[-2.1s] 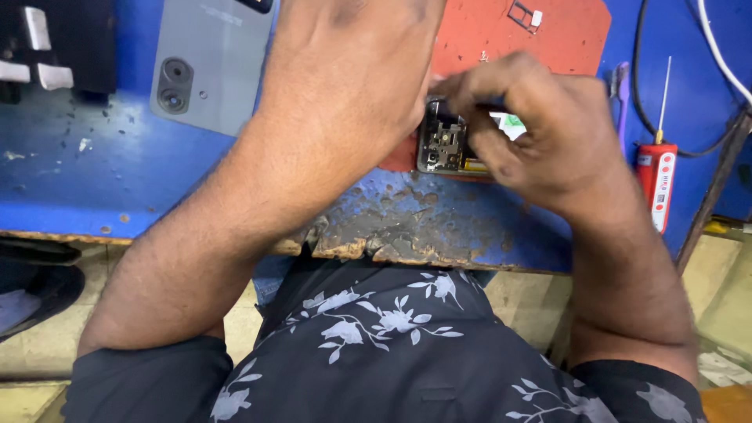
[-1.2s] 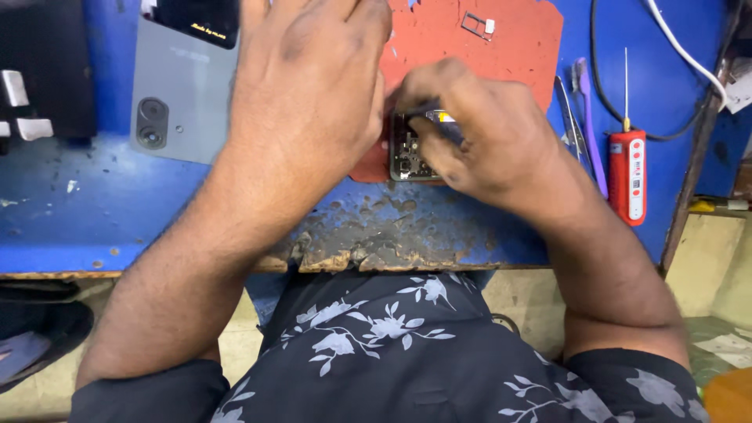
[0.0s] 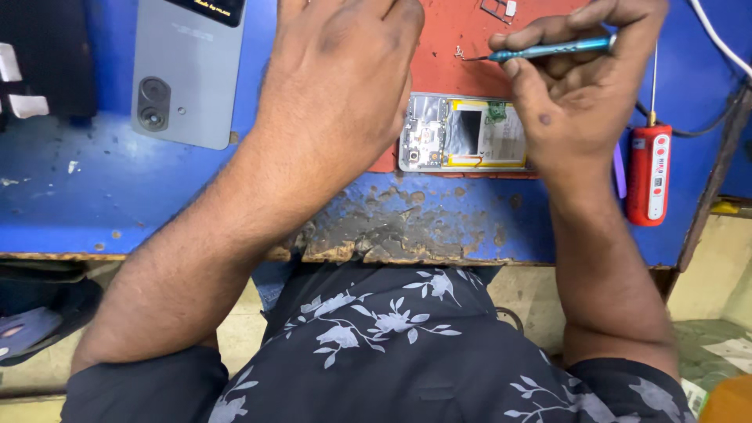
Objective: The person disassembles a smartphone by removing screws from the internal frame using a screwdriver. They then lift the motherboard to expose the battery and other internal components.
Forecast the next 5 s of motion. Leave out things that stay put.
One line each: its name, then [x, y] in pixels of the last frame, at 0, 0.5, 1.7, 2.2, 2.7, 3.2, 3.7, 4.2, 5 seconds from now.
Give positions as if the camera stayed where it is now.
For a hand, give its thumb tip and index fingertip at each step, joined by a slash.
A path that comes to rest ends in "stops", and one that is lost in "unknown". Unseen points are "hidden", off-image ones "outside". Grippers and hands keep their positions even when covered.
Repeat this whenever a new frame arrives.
teal precision screwdriver: [546, 51] [572, 65] [567, 94] [479, 132] [468, 121] [459, 115] [460, 126] [453, 124] [560, 97]
left hand: [388, 65]/[398, 37] [439, 95]/[438, 60] [451, 99]/[434, 86] [394, 38]/[402, 15] [410, 36]/[401, 21] [397, 27]/[401, 20] [406, 27]/[395, 23] [411, 37]/[394, 34] [457, 107]/[445, 85]
right hand: [519, 61]/[579, 34] [538, 74]/[619, 56] [526, 93]/[604, 88] [456, 128]/[502, 112] [450, 119]/[490, 108] [441, 123]/[446, 102] [434, 121]/[431, 99] [424, 119]/[438, 95] [524, 103]/[615, 89]

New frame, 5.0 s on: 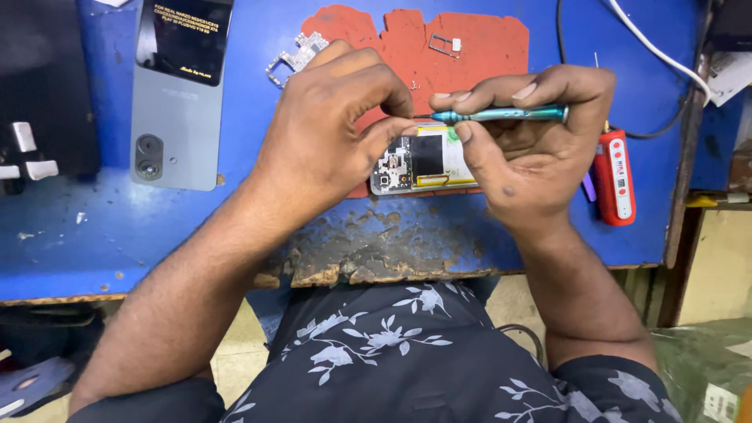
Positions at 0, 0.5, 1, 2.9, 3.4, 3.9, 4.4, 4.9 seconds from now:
teal precision screwdriver: [493, 115] [497, 121] [489, 119] [436, 119] [435, 119] [438, 119] [401, 168] [396, 172]
left hand: [410, 131]/[394, 113] [406, 130]/[391, 113] [406, 127]/[391, 113] [374, 62]/[369, 44] [376, 64]/[373, 47] [374, 64]/[368, 49] [374, 69]/[365, 63] [371, 67]/[362, 67]
right hand: [467, 123]/[534, 105] [468, 126]/[537, 105] [458, 121]/[527, 97] [425, 135]/[451, 86] [420, 135]/[449, 89] [420, 133]/[453, 92] [387, 173]/[396, 151] [382, 179]/[394, 159]

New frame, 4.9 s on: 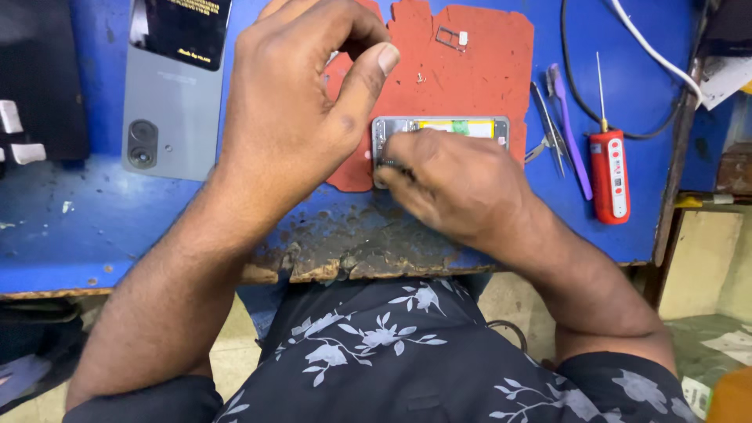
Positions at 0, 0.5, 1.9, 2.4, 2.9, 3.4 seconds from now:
teal precision screwdriver: [397, 167] hidden [495, 56] [511, 96] [509, 113] [512, 116]
left hand: [376, 57]/[367, 57] [376, 59]/[366, 63] [382, 69]/[374, 64] [411, 131]/[403, 97] [410, 127]/[398, 116] [392, 124]/[398, 100]
right hand: [383, 173]/[396, 153] [380, 175]/[389, 152] [467, 69]/[512, 40] [476, 98]/[546, 81] [475, 115]/[541, 103] [479, 118]/[543, 107]

